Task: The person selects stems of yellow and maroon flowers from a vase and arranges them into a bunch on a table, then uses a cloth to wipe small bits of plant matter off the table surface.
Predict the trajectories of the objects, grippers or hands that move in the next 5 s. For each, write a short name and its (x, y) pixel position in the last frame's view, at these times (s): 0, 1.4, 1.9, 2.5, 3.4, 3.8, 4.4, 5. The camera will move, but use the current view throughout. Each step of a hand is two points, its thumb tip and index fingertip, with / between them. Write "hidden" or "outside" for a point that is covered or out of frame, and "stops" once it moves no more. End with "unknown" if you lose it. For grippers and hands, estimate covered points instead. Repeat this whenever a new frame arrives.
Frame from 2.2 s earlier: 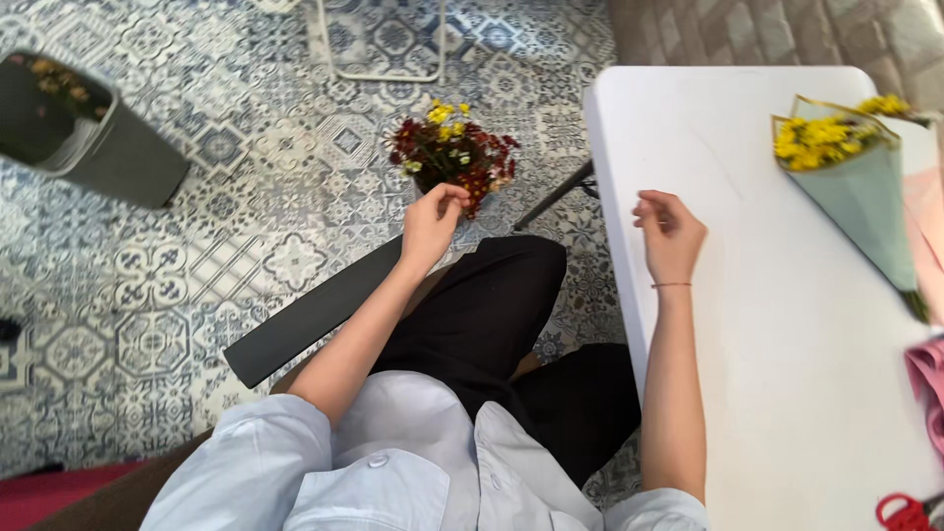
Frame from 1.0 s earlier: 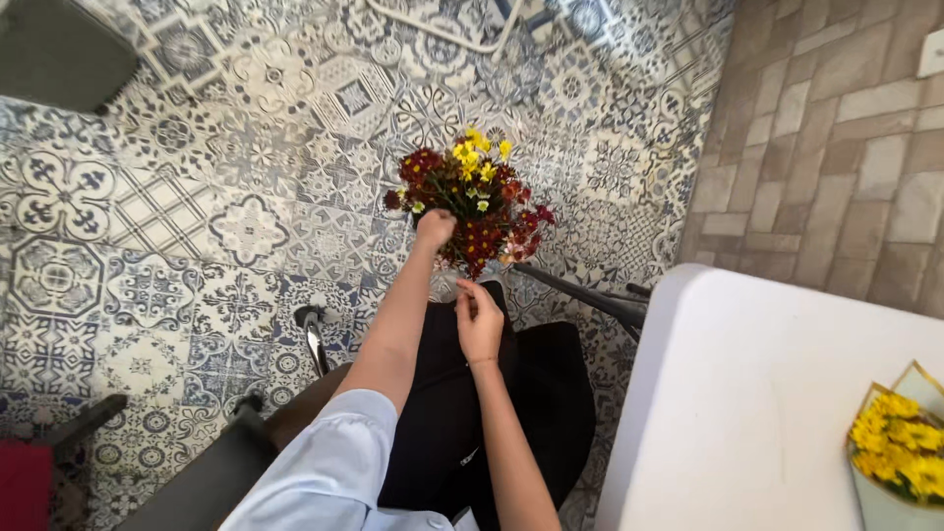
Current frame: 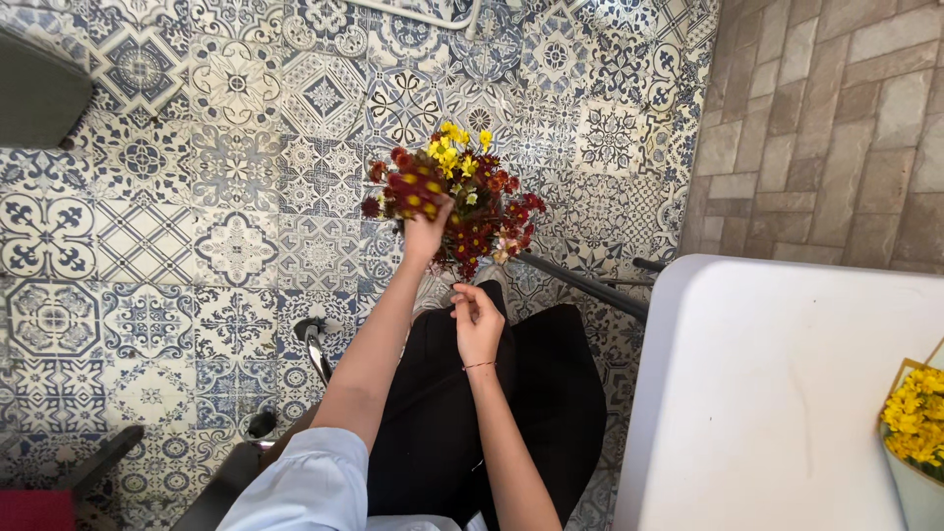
maroon chrysanthemum stem: (413, 189) (273, 209) (290, 207) (293, 200) (548, 124) (834, 445) (758, 429) (782, 447)
left hand: (458, 205)/(443, 201) (320, 229)/(335, 227) (335, 229)/(351, 227) (339, 226)/(356, 227) (633, 323)/(579, 254) outside outside (516, 275)/(529, 260)
right hand: (462, 296)/(455, 287) (473, 279)/(480, 287) (466, 274)/(473, 292) (461, 275)/(469, 290) (626, 385)/(635, 375) outside outside (542, 372)/(540, 353)

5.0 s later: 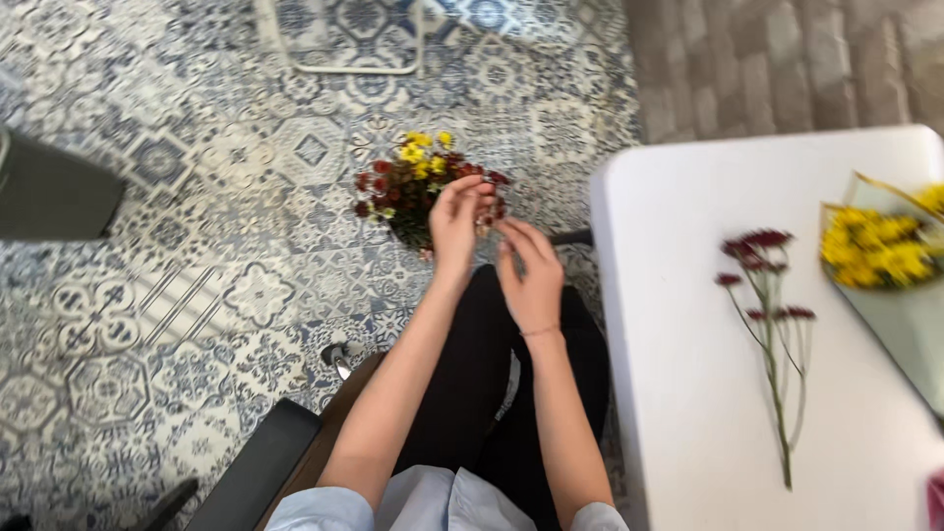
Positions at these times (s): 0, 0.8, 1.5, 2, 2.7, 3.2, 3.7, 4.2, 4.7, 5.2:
brown dried flower stem: hidden (392, 174) (391, 187) (403, 187) (402, 193) (419, 198) (382, 188) (298, 153) (225, 167) (230, 172)
orange-red flower stem: (383, 180) (383, 180) (383, 180) (383, 180) (382, 191) (375, 201) (378, 186) stops
left hand: (474, 192)/(480, 178) (383, 229)/(371, 229) (375, 250)/(378, 245) (373, 250)/(376, 242) (388, 203)/(386, 197) (378, 217)/(378, 207) (385, 210)/(385, 197) (364, 166)/(365, 161) (317, 172)/(316, 168) (315, 178)/(312, 175)
right hand: (503, 244)/(496, 225) (416, 214)/(409, 204) (404, 223)/(401, 209) (416, 208)/(416, 210) (416, 208)/(407, 189) (415, 206)/(412, 204) (403, 194)/(395, 184) (376, 185)/(370, 166) (467, 208)/(475, 220) (458, 214)/(465, 220)

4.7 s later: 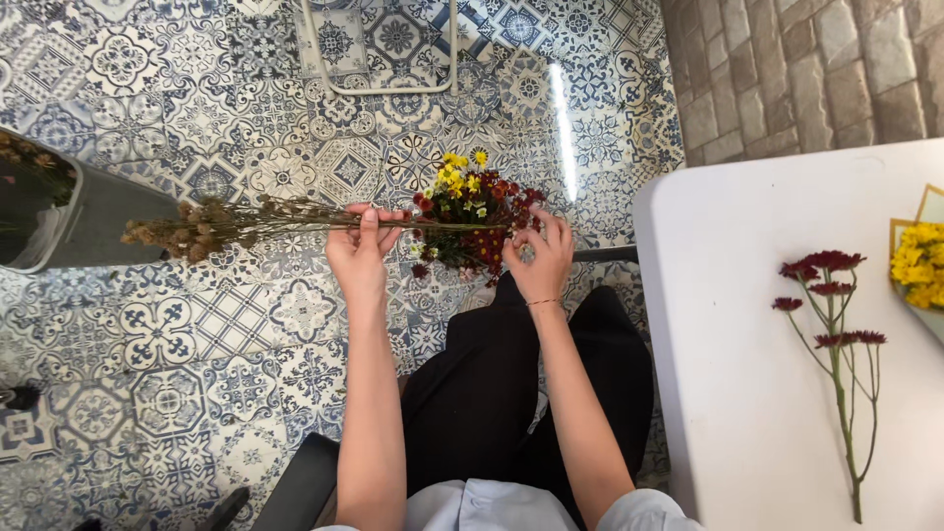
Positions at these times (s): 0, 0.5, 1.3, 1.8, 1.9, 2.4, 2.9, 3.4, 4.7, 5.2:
brown dried flower stem: (288, 221) (282, 222) (298, 218) (625, 128) (742, 182) (779, 361) (783, 366) (800, 361) stops
orange-red flower stem: (423, 204) (423, 204) (423, 204) (423, 204) (423, 204) (423, 204) (423, 204) (423, 204) (424, 232) (448, 229)
left hand: (367, 212)/(366, 209) (365, 218)/(362, 215) (370, 217)/(367, 214) (657, 252)/(599, 195) (776, 352)/(746, 270) (805, 496)/(843, 458) (796, 467)/(816, 436) (510, 257)/(512, 244) (414, 292)/(418, 285) (412, 293)/(416, 284)
right hand: (511, 238)/(519, 250) (502, 244)/(509, 250) (480, 250)/(479, 217) (704, 367)/(703, 355) (786, 441)/(791, 432) outside outside (560, 343)/(556, 333) (447, 230)/(442, 218) (458, 236)/(451, 222)

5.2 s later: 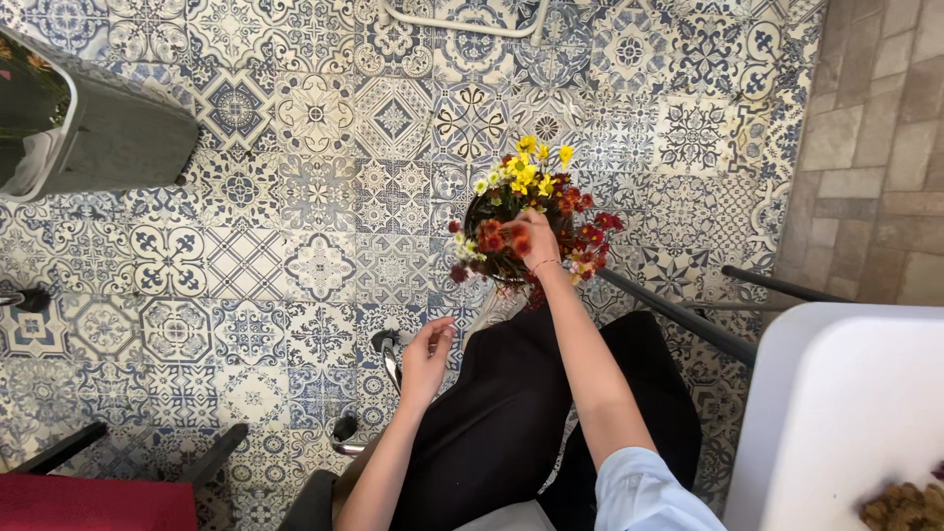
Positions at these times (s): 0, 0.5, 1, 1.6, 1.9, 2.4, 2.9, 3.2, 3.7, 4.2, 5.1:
orange-red flower stem: (501, 236) (521, 246) (539, 247) (504, 297) (481, 291) (490, 311) (486, 312) (464, 287) (455, 282) (437, 259) (423, 254)
yellow chrysanthemum stem: (534, 167) (534, 167) (534, 167) (534, 167) (534, 167) (505, 160) (515, 191) (552, 192) (545, 197) (559, 222) (655, 252)
left hand: (447, 333)/(454, 320) (480, 266)/(475, 244) (451, 274)/(453, 261) (475, 283)/(498, 249) (476, 277)/(492, 259) (491, 282)/(497, 274) (483, 280)/(497, 264) (463, 259)/(478, 242) (457, 263)/(466, 239) (452, 261)/(455, 261) (440, 252)/(444, 250)
right hand: (509, 241)/(505, 224) (513, 239)/(509, 228) (521, 234)/(513, 229) (497, 284)/(495, 269) (533, 267)/(518, 251) (472, 195)/(538, 132) (518, 201)/(526, 198) (544, 204)/(551, 196) (538, 208)/(545, 195) (551, 228)/(570, 207) (628, 250)/(653, 242)

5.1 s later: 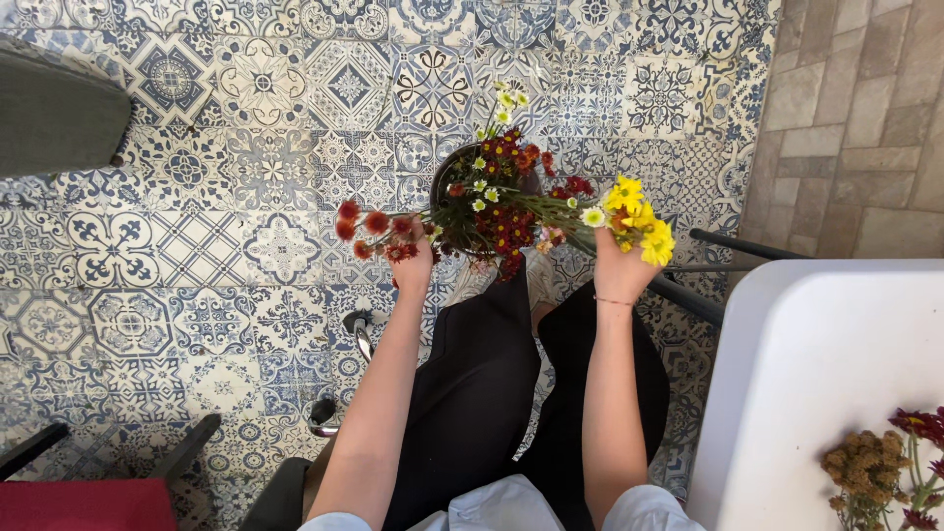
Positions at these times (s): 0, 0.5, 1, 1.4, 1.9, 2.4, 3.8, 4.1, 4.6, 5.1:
orange-red flower stem: (386, 230) (418, 227) (420, 215) (413, 217) (365, 203) (310, 226) (302, 242) (306, 241) (318, 212) (743, 269)
yellow chrysanthemum stem: (627, 218) (557, 185) (536, 174) (537, 161) stops
left hand: (406, 227)/(410, 225) (456, 207)/(446, 199) (457, 198)/(463, 186) (450, 198)/(455, 193) (417, 176)/(422, 173) (352, 197)/(363, 195) (350, 219)/(358, 216) (361, 228)/(372, 223) (311, 314)/(297, 267) outside
right hand: (599, 217)/(624, 207) (536, 192)/(558, 179) (527, 208)/(549, 164) (529, 194)/(531, 184) (505, 234)/(504, 219) (555, 251)/(563, 266) (523, 267)/(548, 229) (480, 281)/(484, 244) (519, 316)/(506, 293) outside

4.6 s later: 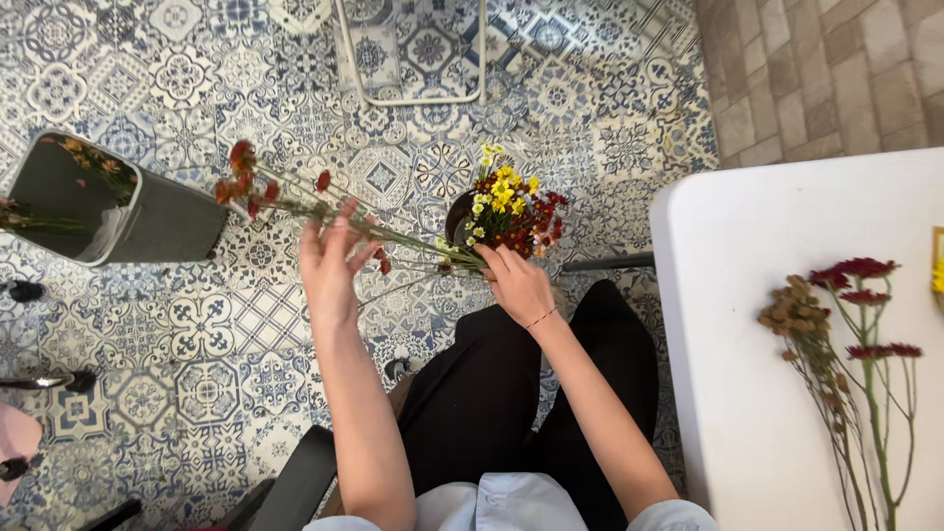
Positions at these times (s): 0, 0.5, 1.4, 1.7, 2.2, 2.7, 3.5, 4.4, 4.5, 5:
orange-red flower stem: (347, 221) (621, 184) (900, 399) (883, 389) (895, 405) (895, 405) hidden hidden hidden hidden
small white daisy stem: (490, 155) (490, 155) (490, 155) (490, 155) (490, 155) (490, 155) (490, 155) (462, 173) (458, 178) (465, 193)
left hand: (338, 217)/(331, 206) (541, 284)/(533, 230) (830, 498)/(895, 478) (821, 486)/(858, 453) (747, 404)/(776, 395) (455, 281)/(455, 271) (473, 276)/(482, 269) (468, 277)/(476, 272) (470, 278)/(478, 273) (462, 226)/(453, 217)
right hand: (492, 267)/(478, 247) (747, 379)/(752, 361) outside outside (810, 482)/(849, 471) (499, 294)/(493, 281) (439, 222)/(436, 217) (473, 219)/(470, 217) (466, 223)/(460, 222) (477, 231)/(467, 223)

